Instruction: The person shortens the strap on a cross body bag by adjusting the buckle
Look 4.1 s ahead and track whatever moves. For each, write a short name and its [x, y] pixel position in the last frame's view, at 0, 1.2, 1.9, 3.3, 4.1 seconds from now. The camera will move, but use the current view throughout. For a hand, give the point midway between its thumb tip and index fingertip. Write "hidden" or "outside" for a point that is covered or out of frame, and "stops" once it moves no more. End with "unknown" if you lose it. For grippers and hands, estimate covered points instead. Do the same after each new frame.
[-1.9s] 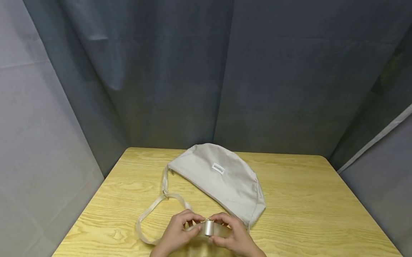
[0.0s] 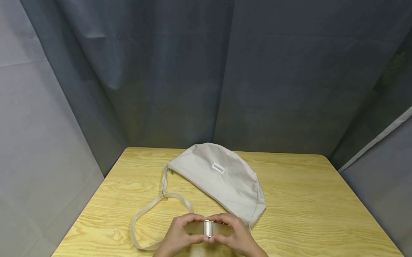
right hand: [215, 226] [222, 220] [221, 220] [223, 223] [218, 222]

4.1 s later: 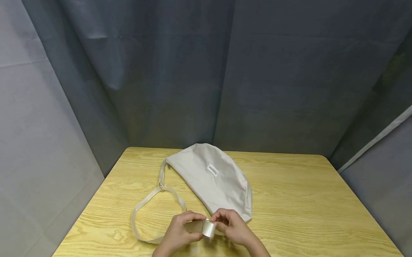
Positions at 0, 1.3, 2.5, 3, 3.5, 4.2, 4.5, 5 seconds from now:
left hand: [211, 224] [212, 224] [199, 224] [196, 223] [191, 222] [209, 222] [206, 223] [198, 224]

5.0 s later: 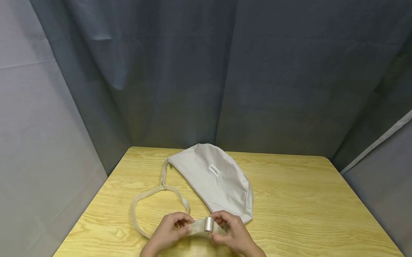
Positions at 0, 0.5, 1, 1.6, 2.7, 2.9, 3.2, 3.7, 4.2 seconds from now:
left hand: [199, 223] [209, 222] [198, 220] [195, 221] [188, 209] [181, 197] [172, 187] [165, 179] [167, 179]
right hand: [216, 224] [217, 226] [217, 225] [215, 227] [218, 229] [211, 231] [201, 239] [203, 241] [205, 240]

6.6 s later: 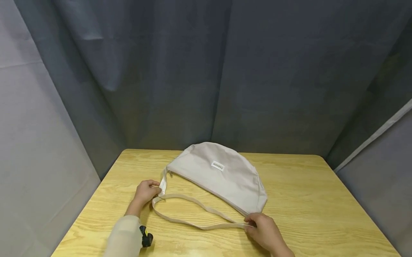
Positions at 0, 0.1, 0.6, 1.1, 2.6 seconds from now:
right hand: [249, 222] [244, 223] [240, 223] [256, 224] [271, 202]

